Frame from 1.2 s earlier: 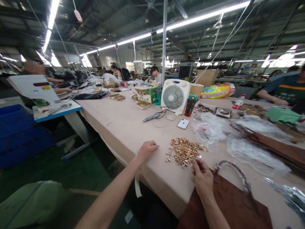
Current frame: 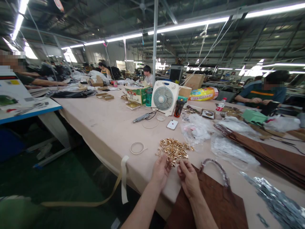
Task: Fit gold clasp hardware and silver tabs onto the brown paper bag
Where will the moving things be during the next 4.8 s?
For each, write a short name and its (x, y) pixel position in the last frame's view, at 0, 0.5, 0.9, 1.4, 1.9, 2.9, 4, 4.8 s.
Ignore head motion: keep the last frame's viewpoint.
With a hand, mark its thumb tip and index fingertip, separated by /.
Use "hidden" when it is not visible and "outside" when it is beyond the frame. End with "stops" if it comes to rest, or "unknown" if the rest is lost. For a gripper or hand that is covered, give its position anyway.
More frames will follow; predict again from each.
small gold clasp: (168, 162) (174, 163) (173, 163) (172, 163) (173, 164) (175, 165) (178, 163) (176, 163)
left hand: (168, 155)/(169, 157) (173, 160)/(171, 161) (172, 159)/(171, 162) (172, 159)/(171, 163) (172, 159)/(171, 163) (174, 161)/(174, 164) (178, 165)/(172, 156) (177, 165)/(176, 162)
right hand: (181, 162)/(180, 161) (179, 164)/(178, 164) (177, 165)/(176, 166) (174, 166)/(174, 164) (177, 165)/(176, 158) (179, 163)/(175, 159) (182, 163)/(180, 160) (180, 165)/(181, 164)

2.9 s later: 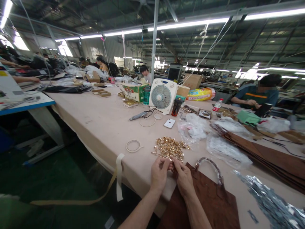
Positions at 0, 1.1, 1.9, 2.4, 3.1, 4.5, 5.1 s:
brown bag with handles: (206, 200) (206, 200) (206, 200) (206, 200) (206, 200) (206, 200) (207, 218)
small gold clasp: (171, 163) (174, 162) (172, 161) (172, 161) (173, 163) (177, 161) (225, 190)
left hand: (170, 159)/(170, 162) (173, 164)/(168, 154) (173, 164)/(172, 160) (172, 164)/(171, 157) (175, 164)/(174, 161) (175, 164)/(174, 158) (190, 175)/(187, 164)
right hand: (174, 161)/(171, 157) (178, 162)/(176, 158) (176, 164)/(177, 162) (175, 163)/(173, 161) (176, 163)/(174, 161) (182, 162)/(178, 159) (229, 188)/(223, 184)

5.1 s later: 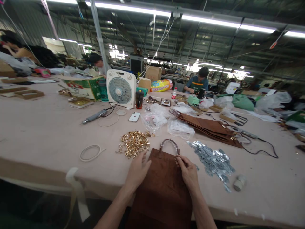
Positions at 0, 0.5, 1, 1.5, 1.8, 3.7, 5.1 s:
brown bag with handles: (162, 190) (167, 184) (170, 182) (169, 180) (168, 180) (163, 182) (159, 179)
small gold clasp: (177, 160) (176, 160) (178, 157) (175, 157) (174, 157) (169, 158) (166, 163)
left hand: (151, 161)/(149, 152) (161, 152)/(166, 155) (160, 157)/(166, 157) (159, 157)/(165, 156) (159, 157)/(166, 157) (157, 158)/(163, 159) (152, 157)/(153, 154)
right hand: (179, 158)/(177, 156) (179, 159)/(177, 157) (181, 157)/(178, 155) (178, 158)/(175, 156) (174, 160)/(173, 156) (171, 159)/(170, 157) (164, 148)/(163, 144)

